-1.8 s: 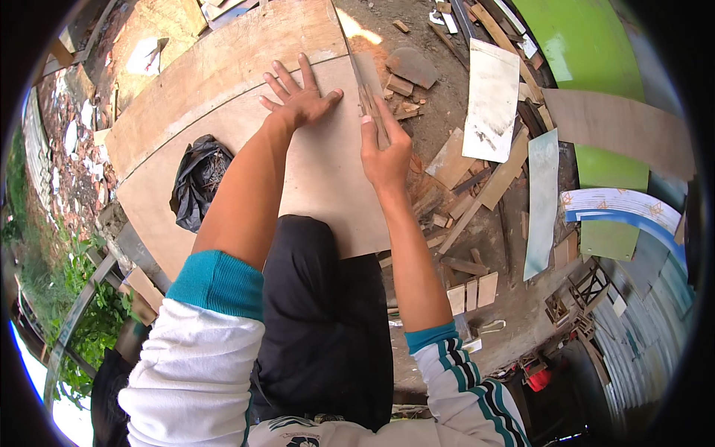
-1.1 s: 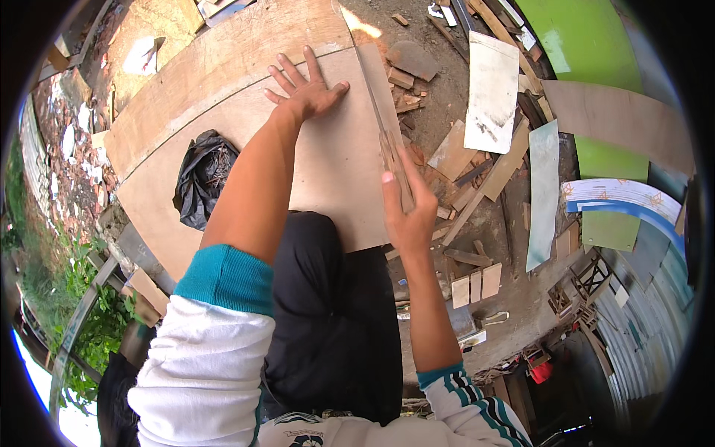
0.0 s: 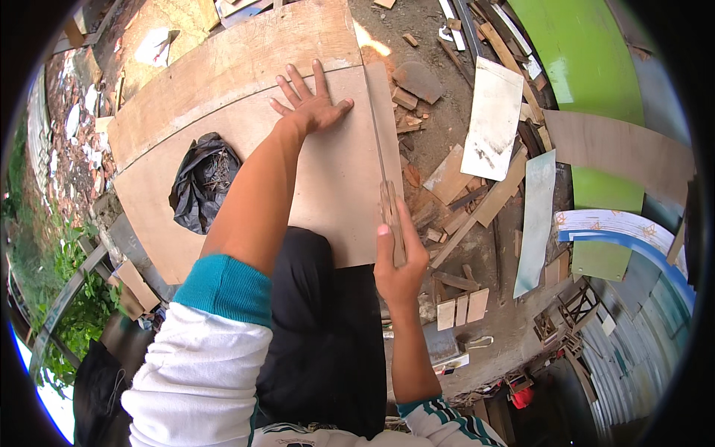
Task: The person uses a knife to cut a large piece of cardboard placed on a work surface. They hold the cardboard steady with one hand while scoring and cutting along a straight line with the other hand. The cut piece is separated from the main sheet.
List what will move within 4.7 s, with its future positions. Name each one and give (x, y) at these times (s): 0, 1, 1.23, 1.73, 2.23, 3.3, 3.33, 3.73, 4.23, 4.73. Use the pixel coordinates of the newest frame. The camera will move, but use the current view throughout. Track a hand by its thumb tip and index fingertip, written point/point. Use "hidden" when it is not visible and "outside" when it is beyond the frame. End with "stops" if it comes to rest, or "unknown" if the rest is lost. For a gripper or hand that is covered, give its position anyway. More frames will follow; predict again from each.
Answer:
hand saw with wooden handle: (385, 181) (372, 141) (387, 217) (387, 213) (405, 215) (390, 177) (391, 198) (382, 123) (388, 124) (370, 223)
left hand: (349, 102)/(310, 63) (349, 100)/(308, 60) (356, 103)/(317, 63) (356, 100)/(319, 59) (361, 158)/(327, 98) (356, 168)/(319, 103) (353, 169)/(315, 104) (354, 166)/(318, 102) (353, 171)/(317, 106) (357, 165)/(321, 100)
right hand: (384, 218)/(397, 189) (371, 180)/(386, 152) (380, 251)/(397, 221) (382, 262)/(401, 231) (396, 274)/(418, 237) (388, 212)/(406, 181) (390, 242)/(407, 209) (377, 166)/(395, 143) (384, 163)/(402, 138) (356, 276)/(376, 247)

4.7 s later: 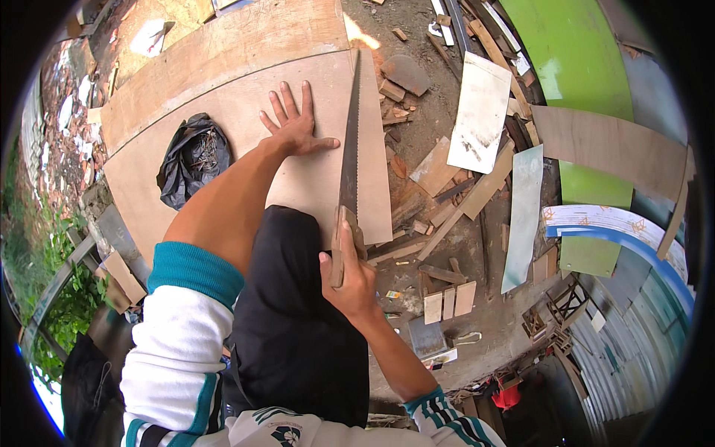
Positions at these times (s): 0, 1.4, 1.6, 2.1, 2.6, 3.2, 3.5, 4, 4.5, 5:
hand saw with wooden handle: (349, 196) (384, 194) (386, 202) (372, 125) (390, 158) (373, 166) (388, 162) (361, 139) (365, 164) (370, 178)
right hand: (335, 250)/(355, 219) (384, 251)/(404, 223) (385, 263)/(404, 235) (373, 168)/(390, 140) (392, 203)/(408, 171) (366, 202)/(383, 169) (381, 206)/(399, 175) (367, 179)/(385, 148) (364, 204)/(381, 173) (366, 213)/(386, 179)

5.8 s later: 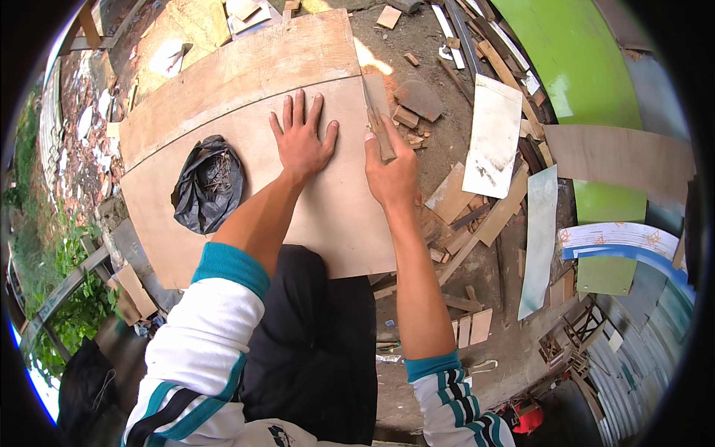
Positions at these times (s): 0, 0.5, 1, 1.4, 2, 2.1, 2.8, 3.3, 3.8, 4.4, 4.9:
hand saw with wooden handle: (373, 114) (374, 123) (364, 117) (367, 114) (374, 117) (367, 123) (383, 229) (384, 226) (388, 236) (389, 237) (389, 230)
right hand: (369, 147)/(386, 123) (376, 164)/(391, 138) (362, 148)/(378, 125) (363, 140)/(380, 119) (371, 156)/(387, 132) (363, 163)/(381, 139) (379, 274)/(399, 240) (380, 264)/(398, 230) (382, 277)/(400, 244) (380, 280)/(400, 248) (385, 271)/(403, 239)

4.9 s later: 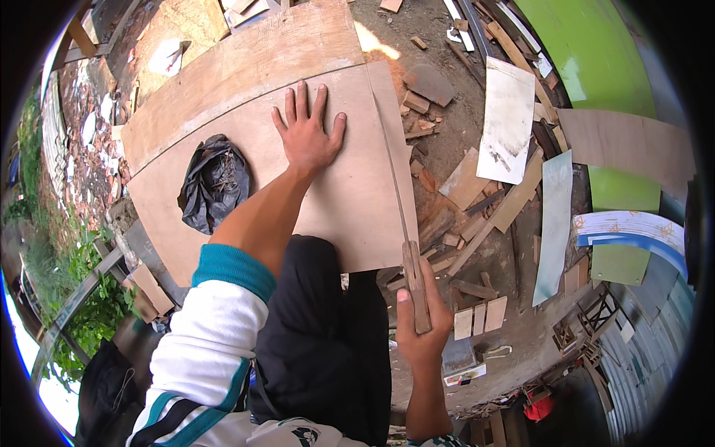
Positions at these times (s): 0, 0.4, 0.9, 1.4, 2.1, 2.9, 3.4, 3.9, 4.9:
hand saw with wooden handle: (407, 232) (401, 228) (395, 199) (393, 190) (400, 213) (389, 181) (380, 107) (408, 227) (388, 109)
right hand: (402, 275)/(421, 241) (397, 273)/(417, 237) (394, 248)/(411, 213) (394, 239)/(412, 210) (391, 273)/(415, 242) (387, 221)/(402, 189) (376, 124)/(389, 102) (409, 277)/(428, 240) (384, 131)/(397, 106)

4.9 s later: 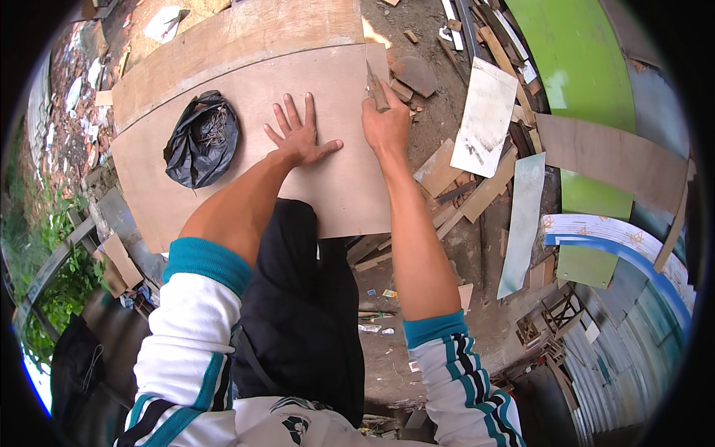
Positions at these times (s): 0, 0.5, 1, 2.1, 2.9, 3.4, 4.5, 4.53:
hand saw with wooden handle: (374, 84) (391, 211) (374, 88) (376, 154) (374, 107) (370, 117) (380, 147) (379, 134)
right hand: (369, 101)/(382, 82) (386, 261)/(402, 228) (366, 111)/(379, 90) (374, 195)/(395, 164) (370, 145)/(385, 118) (373, 155)/(385, 126) (383, 201)/(395, 164) (383, 177)/(393, 144)

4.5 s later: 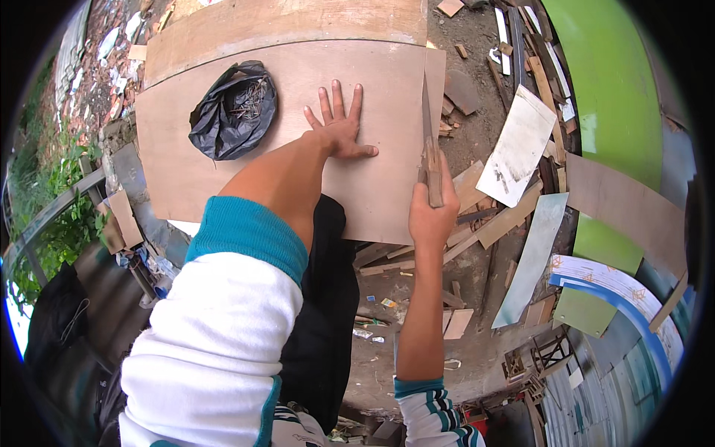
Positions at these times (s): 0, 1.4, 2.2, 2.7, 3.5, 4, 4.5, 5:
hand saw with wooden handle: (430, 141) (423, 112) (423, 134) (435, 131) (419, 208) (417, 224) (411, 209) (410, 178)
right hand: (426, 186)/(443, 154) (414, 138)/(430, 118) (396, 167)/(407, 184) (439, 158)/(421, 174) (423, 244)/(404, 271) (417, 257)/(399, 286) (407, 243)/(391, 277) (404, 206)/(390, 241)

